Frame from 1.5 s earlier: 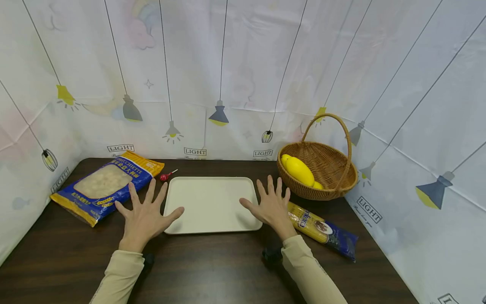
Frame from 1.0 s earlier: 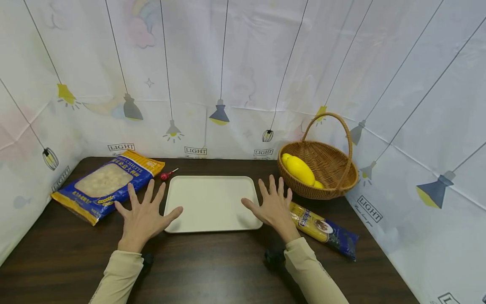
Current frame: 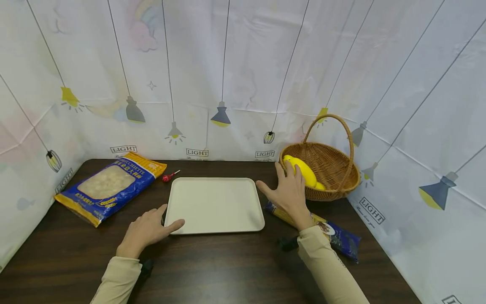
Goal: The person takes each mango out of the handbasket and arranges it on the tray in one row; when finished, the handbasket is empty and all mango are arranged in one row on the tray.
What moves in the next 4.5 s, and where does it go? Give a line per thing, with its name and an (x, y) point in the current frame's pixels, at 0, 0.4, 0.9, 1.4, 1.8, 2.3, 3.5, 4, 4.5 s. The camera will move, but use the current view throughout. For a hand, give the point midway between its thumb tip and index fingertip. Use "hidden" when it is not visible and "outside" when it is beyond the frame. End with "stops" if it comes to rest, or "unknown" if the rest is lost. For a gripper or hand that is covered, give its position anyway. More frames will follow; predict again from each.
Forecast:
yellow mango: (303, 171) (303, 171) (300, 170) (298, 169) (299, 169) (301, 165) (261, 169) (238, 179) (226, 188)
right hand: (274, 172) (292, 162) (302, 160) (300, 161) (300, 162) (303, 157) (263, 157) (239, 169) (227, 178)

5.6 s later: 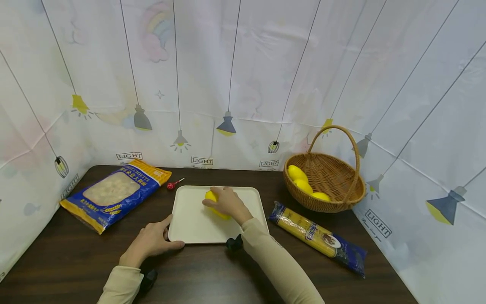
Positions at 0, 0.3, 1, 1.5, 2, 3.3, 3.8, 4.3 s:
yellow mango: (216, 205) (209, 207) (194, 201) (188, 198) stops
right hand: (216, 193) (210, 195) (200, 189) (196, 186) (198, 183) (249, 178) (283, 168) (305, 172)

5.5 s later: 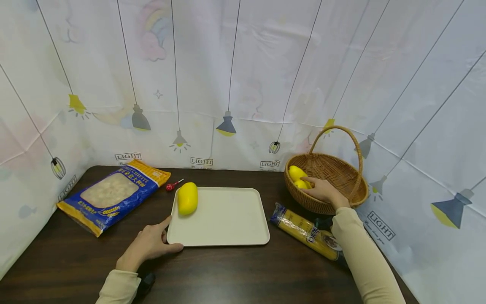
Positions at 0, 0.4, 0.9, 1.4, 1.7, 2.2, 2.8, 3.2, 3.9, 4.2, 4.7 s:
yellow mango: (302, 185) (303, 185) (305, 183) (308, 178) (307, 175) (290, 168) (259, 174) (236, 185) (215, 196) (211, 199) (206, 199)
right hand: (307, 182) (306, 183) (308, 180) (311, 174) (311, 170) (294, 166) (264, 172) (243, 184) (222, 195) (218, 197) (214, 202)

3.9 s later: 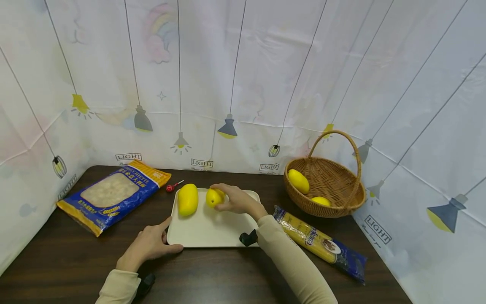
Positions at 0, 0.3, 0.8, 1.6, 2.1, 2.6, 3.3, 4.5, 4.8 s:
yellow mango: (216, 198) (211, 200) (206, 200) stops
right hand: (222, 196) (219, 198) (215, 203) (213, 202) (215, 200) (231, 190) (271, 181) (312, 182) (311, 182)

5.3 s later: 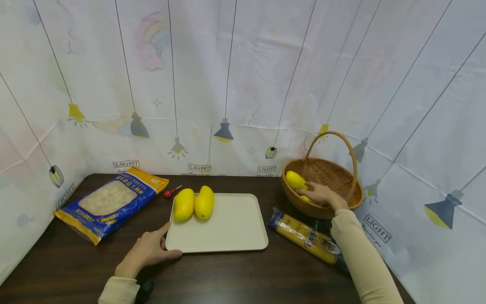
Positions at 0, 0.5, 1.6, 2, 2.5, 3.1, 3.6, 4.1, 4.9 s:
yellow mango: (311, 200) (310, 195) (310, 189) (307, 182) (293, 175) (275, 177) (252, 184) (235, 196) (223, 203)
right hand: (308, 185) (307, 189) (310, 185) (307, 179) (294, 173) (276, 175) (254, 183) (238, 195) (227, 203)

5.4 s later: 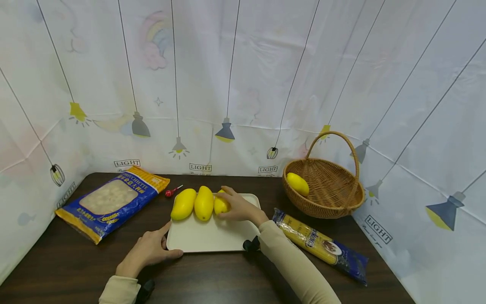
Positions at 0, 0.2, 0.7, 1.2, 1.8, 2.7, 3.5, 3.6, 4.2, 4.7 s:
right hand: (225, 203) (225, 204) (231, 202) (243, 192) (263, 177) (297, 167) (303, 175) (303, 175) (301, 177) (300, 180)

